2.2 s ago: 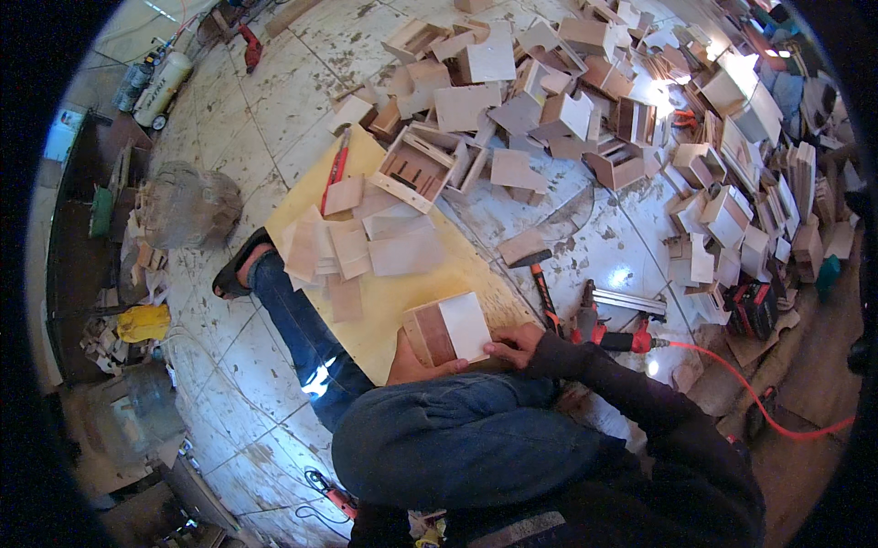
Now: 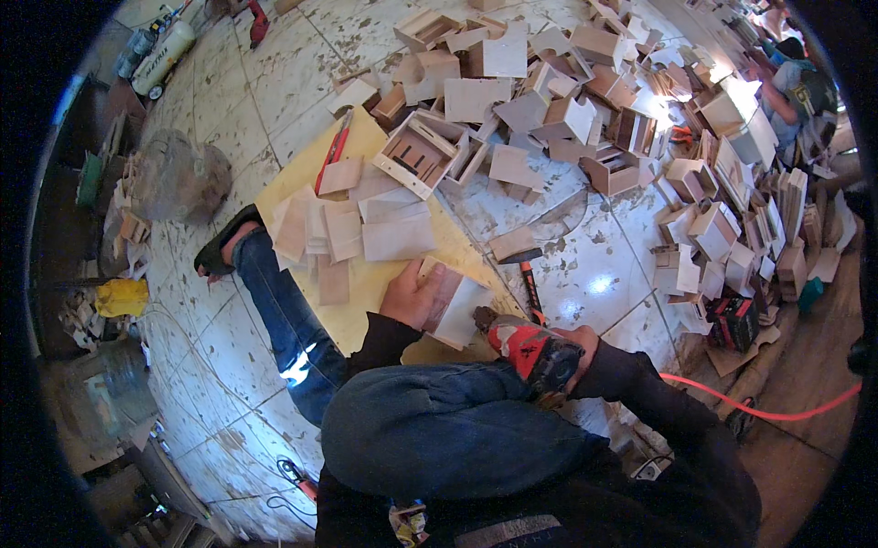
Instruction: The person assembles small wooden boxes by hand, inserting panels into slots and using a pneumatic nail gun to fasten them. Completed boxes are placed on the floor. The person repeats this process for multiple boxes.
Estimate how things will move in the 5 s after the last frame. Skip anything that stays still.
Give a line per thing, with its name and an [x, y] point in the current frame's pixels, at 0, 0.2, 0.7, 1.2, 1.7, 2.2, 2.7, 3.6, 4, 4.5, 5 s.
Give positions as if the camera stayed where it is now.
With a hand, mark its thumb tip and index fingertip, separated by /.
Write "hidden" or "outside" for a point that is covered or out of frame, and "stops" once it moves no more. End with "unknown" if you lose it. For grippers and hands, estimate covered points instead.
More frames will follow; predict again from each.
red pneumatic nail gun: [532, 351] [530, 352] [532, 353] [531, 342] [585, 322] stops
small wooden box with pale panel: [450, 304] [449, 304] [450, 304] [454, 306] [433, 290] [485, 297] [681, 266] [713, 244] stops
small slotted wooden box: [613, 170] [613, 170] [613, 170] [613, 170] [613, 170] [613, 170] [613, 170] [546, 229] [437, 307] [454, 317] [441, 306]
thin plywood panel: [399, 237] [399, 237] [399, 237] [399, 237] [399, 237] [399, 237] [399, 237] [399, 237] [399, 237] [405, 250] [467, 287]
left hand: [444, 269]/[432, 262] [441, 273]/[430, 264] [443, 271]/[433, 266] [452, 277]/[429, 266] [391, 264]/[401, 257] [448, 281]/[450, 267] [234, 350]/[284, 301] [317, 192]/[317, 181] [393, 256]/[355, 238] [385, 267]/[373, 249] [411, 274]/[399, 267]
right hand: [556, 393]/[536, 339] [553, 399]/[527, 338] [547, 403]/[530, 341] [545, 376]/[539, 317] [576, 345]/[588, 308] [498, 312]/[509, 278] [679, 256]/[670, 261] [547, 268]/[551, 264] [475, 332]/[463, 319] [459, 286]/[466, 253] [483, 284]/[491, 290]

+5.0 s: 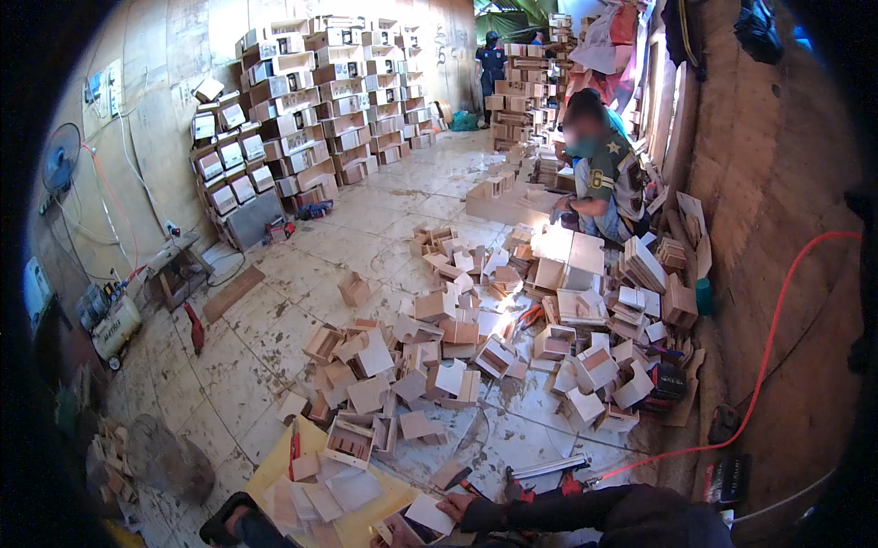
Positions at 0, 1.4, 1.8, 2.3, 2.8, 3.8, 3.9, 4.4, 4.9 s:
left hand: [381, 517]/[372, 516] [402, 519]/[399, 518] [403, 519]/[401, 517] [414, 522]/[401, 516] [420, 523]/[403, 515] [435, 544]/[403, 523] [432, 538]/[401, 521] [407, 504]/[384, 499] [400, 508]/[386, 512]
right hand: [436, 505]/[446, 508] [450, 503]/[447, 499] [452, 523]/[452, 524] [442, 526]/[447, 533] [437, 530]/[456, 532] [434, 530]/[432, 531] [435, 530]/[436, 529] [422, 509]/[433, 514] [418, 502]/[425, 503]

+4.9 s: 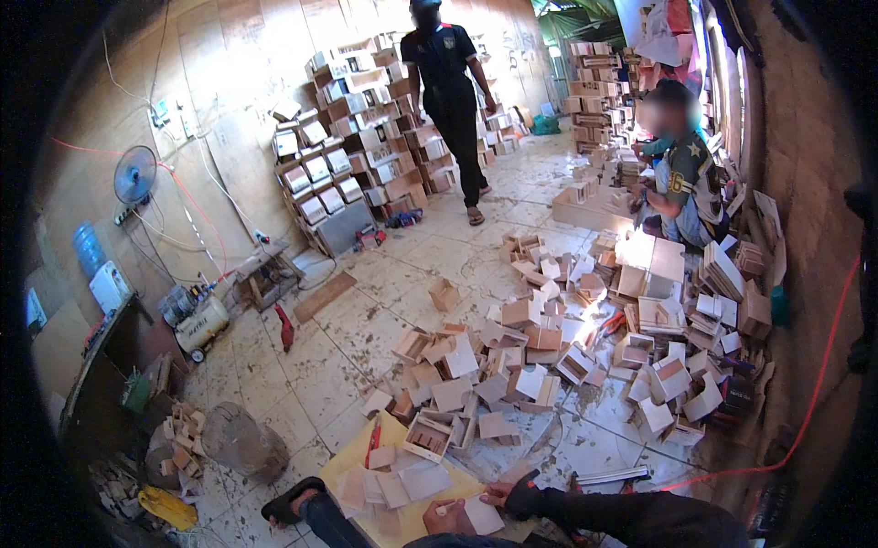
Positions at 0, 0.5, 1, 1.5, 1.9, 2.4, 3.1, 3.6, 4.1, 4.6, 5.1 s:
left hand: [463, 502]/[450, 505] [458, 504]/[448, 505] [456, 506]/[445, 505] [452, 503]/[443, 503] [448, 509]/[439, 509] [437, 506]/[426, 504] [428, 496]/[416, 493] [428, 494]/[414, 489] [439, 501]/[423, 495] [461, 524]/[440, 512] [474, 509]/[454, 506]
right hand: [481, 498]/[489, 500] [477, 501]/[489, 504] [475, 503]/[485, 502] [473, 501]/[485, 507] [473, 503]/[487, 505] [486, 520]/[501, 521] [489, 525]/[500, 527] [486, 524]/[496, 527] [490, 526]/[505, 530] [525, 512]/[530, 510] [616, 517]/[607, 489]

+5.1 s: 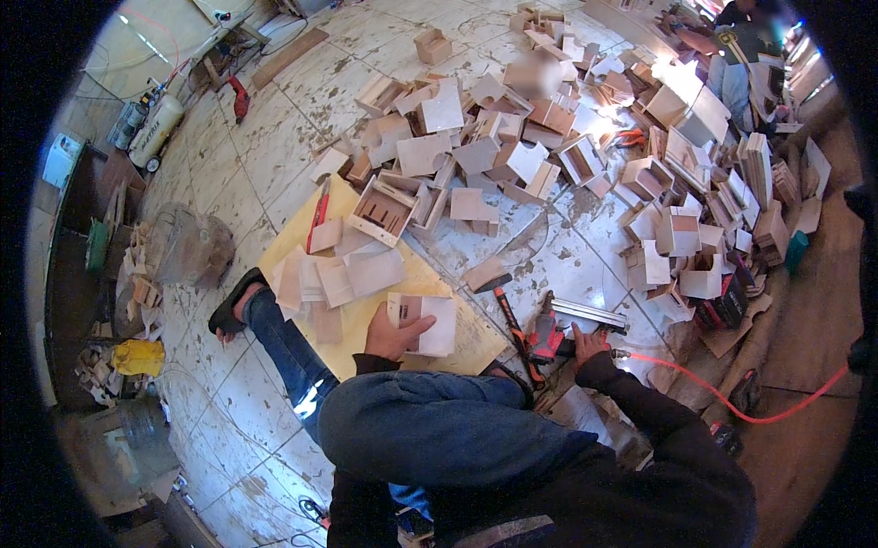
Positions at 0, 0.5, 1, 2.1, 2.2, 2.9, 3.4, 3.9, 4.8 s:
red pneumatic nail gun: [565, 337] [553, 323] [509, 353] [577, 320] [577, 321] [586, 322] [586, 322] [586, 322] [579, 321]
thin plywood panel: [438, 326] [447, 324] [446, 327] [448, 329] [447, 328] [451, 327] [456, 328] [450, 331] [446, 327]
left hand: [430, 319]/[407, 309] [440, 312]/[419, 299] [433, 313]/[421, 304] [427, 312]/[424, 305] [426, 309]/[424, 306] [426, 311]/[416, 300] [432, 311]/[425, 298] [440, 319]/[416, 301] [440, 321]/[405, 302]
right hand: [576, 361]/[575, 324] [563, 352]/[570, 330] [535, 386]/[524, 345] [574, 333]/[578, 313] [574, 334]/[577, 314] [457, 306]/[463, 302] [463, 313]/[463, 306] [476, 314]/[482, 313] [569, 343]/[575, 311]

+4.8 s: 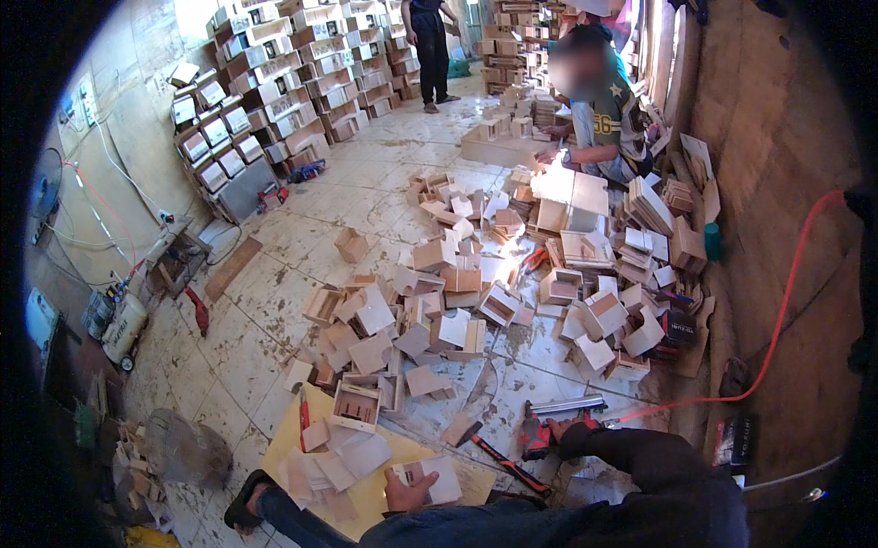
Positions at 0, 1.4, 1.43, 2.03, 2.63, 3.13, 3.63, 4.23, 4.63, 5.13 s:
red pneumatic nail gun: [553, 429] [482, 473] [482, 474] [482, 466] [551, 439] stops
small slotted wooden box: [425, 482] [413, 472] [413, 473] [413, 473] [419, 476] [423, 477] [468, 442] [556, 381] [590, 339] [624, 288]
thin plywood panel: [442, 479] [441, 475] [440, 475] [440, 474] [436, 476] [433, 474] [476, 435] [566, 379] hidden hidden
left hand: [434, 477]/[400, 472] [407, 458]/[405, 455] [408, 458]/[405, 455] [415, 458]/[405, 457] [442, 476]/[387, 455] [433, 473]/[389, 460] [416, 479]/[396, 468] [410, 491]/[400, 482] [406, 497]/[399, 489] [379, 477]/[354, 465]
right hand: [558, 448]/[551, 422] [523, 488]/[502, 477] [524, 487]/[502, 476] [522, 483]/[495, 457] [556, 446]/[544, 428] [515, 464]/[512, 445] [481, 436]/[479, 432] [570, 397]/[570, 385] [568, 358]/[575, 351] [507, 415]/[509, 422]

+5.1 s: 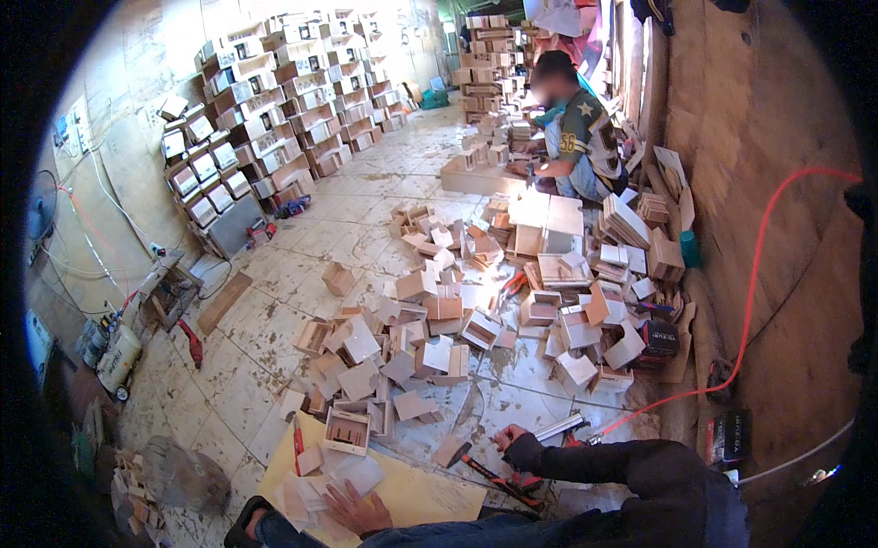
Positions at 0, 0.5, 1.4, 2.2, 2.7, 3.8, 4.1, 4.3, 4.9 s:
small open wooden box: hidden hidden [409, 463] [416, 513] stops
thin plywood panel: [358, 475] [358, 475] [344, 484] [415, 466] [444, 495] [435, 508] stops
left hand: [373, 498]/[348, 488] [394, 502]/[377, 500] [347, 506]/[340, 504] [386, 507]/[366, 515] [403, 500]/[403, 504] [417, 504]/[405, 497] [416, 505]/[407, 500] [412, 503]/[400, 500] [409, 497]/[396, 501]
right hand: [494, 433]/[497, 441] [465, 406]/[469, 392] [441, 478]/[437, 470] [423, 462]/[426, 465] [450, 488]/[458, 490] [442, 501]/[448, 505] [439, 503]/[452, 504] [435, 492]/[448, 500] [433, 489]/[442, 498]

